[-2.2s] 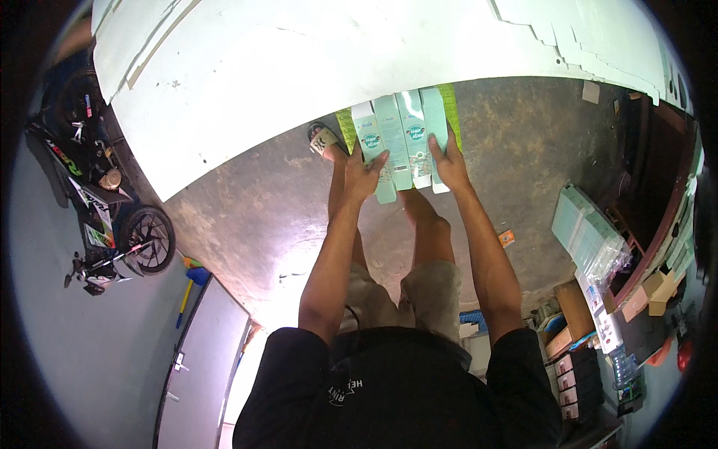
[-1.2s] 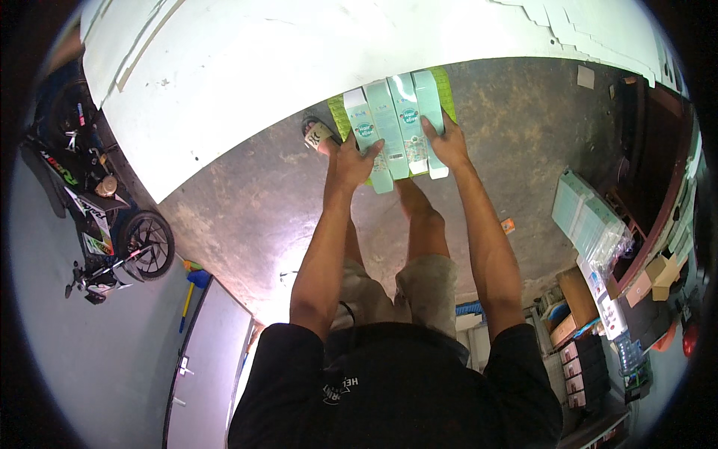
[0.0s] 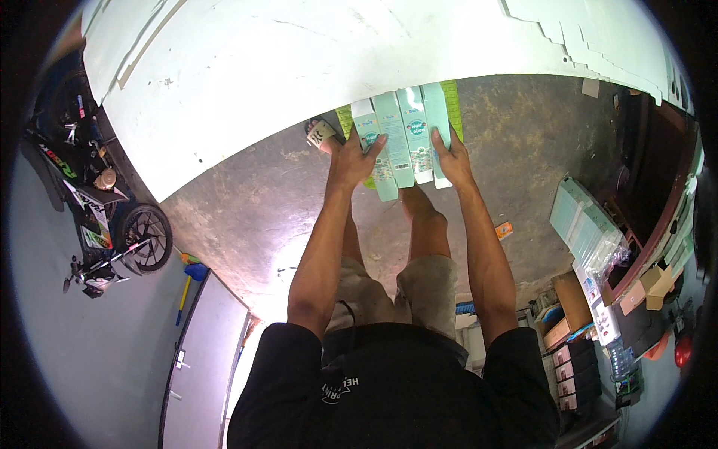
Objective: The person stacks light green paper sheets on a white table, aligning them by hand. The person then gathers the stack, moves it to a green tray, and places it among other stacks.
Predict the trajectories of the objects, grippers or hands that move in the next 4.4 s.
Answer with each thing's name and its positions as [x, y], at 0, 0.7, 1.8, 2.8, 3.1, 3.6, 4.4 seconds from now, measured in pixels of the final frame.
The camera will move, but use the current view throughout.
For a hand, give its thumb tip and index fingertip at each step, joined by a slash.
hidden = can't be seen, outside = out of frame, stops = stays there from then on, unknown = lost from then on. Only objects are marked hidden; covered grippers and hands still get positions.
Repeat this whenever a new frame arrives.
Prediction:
stack of light green printed sheets: [401, 138] [401, 137] [389, 145] [388, 147] [394, 156] [402, 142] hidden
green plastic tray: [452, 104] [452, 104] [437, 125] [437, 128] [441, 144] [450, 136] hidden
left hand: [379, 139]/[365, 125] [382, 136]/[366, 124] [327, 133]/[336, 130] [330, 139]/[344, 130] [322, 134]/[330, 128] [305, 164]/[307, 154] [324, 150]/[324, 142]
right hand: [431, 129]/[442, 119] [431, 127]/[443, 116] [448, 121]/[443, 122] [444, 117]/[432, 116] [444, 121]/[439, 117] [469, 144]/[485, 137] [395, 40]/[426, 60]

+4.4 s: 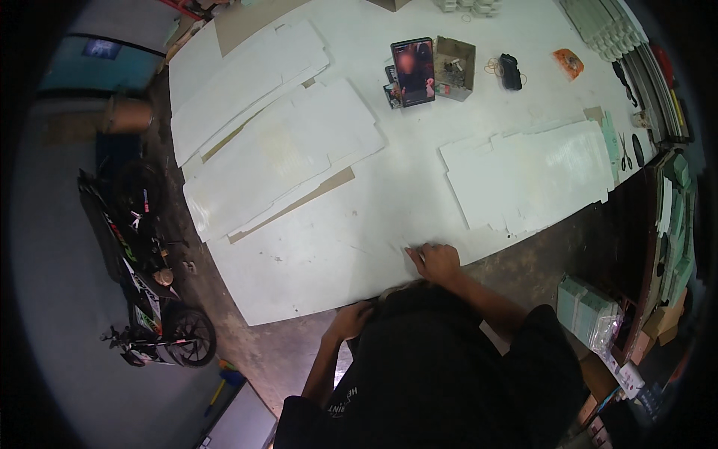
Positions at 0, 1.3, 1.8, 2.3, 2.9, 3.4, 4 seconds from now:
left hand: [372, 312]/[370, 306] [366, 277]/[361, 299] [364, 277]/[360, 296] [365, 284]/[359, 302] stops
right hand: [409, 252]/[426, 258] [408, 251]/[424, 256] [408, 248]/[418, 250] [441, 432]/[401, 446] [456, 411]/[428, 411] [469, 404]/[434, 416] [467, 393]/[425, 413]

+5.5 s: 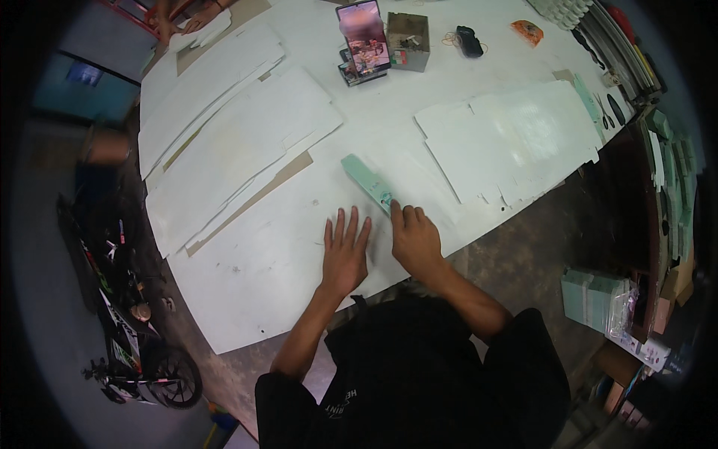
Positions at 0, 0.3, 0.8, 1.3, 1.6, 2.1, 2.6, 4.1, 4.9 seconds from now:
light green sheet with white back: [379, 195] [378, 227] [367, 231] [376, 238] [376, 238] hidden hidden hidden hidden
light green sheet with white back: [471, 152] [471, 152] [471, 152] [406, 198] [403, 204] [379, 233] [373, 237] [363, 254] [363, 254]
light green sheet with white back: hidden hidden hidden [472, 155] [472, 155] [472, 155] [411, 182] [372, 209] [375, 210]
left hand: [360, 249]/[366, 220] [367, 255]/[381, 219] [385, 233]/[373, 197] [387, 239]/[371, 203] [383, 235]/[370, 201] [375, 251]/[385, 219] [378, 265]/[386, 219] [382, 252]/[379, 221] [382, 249]/[376, 220]
right hand: [391, 225]/[393, 204] [385, 218]/[392, 222] [385, 268]/[386, 255] [424, 210]/[423, 183] [399, 221]/[412, 193] [386, 219]/[391, 226] [391, 222]/[399, 213] [387, 231]/[388, 209] [387, 227]/[392, 217]

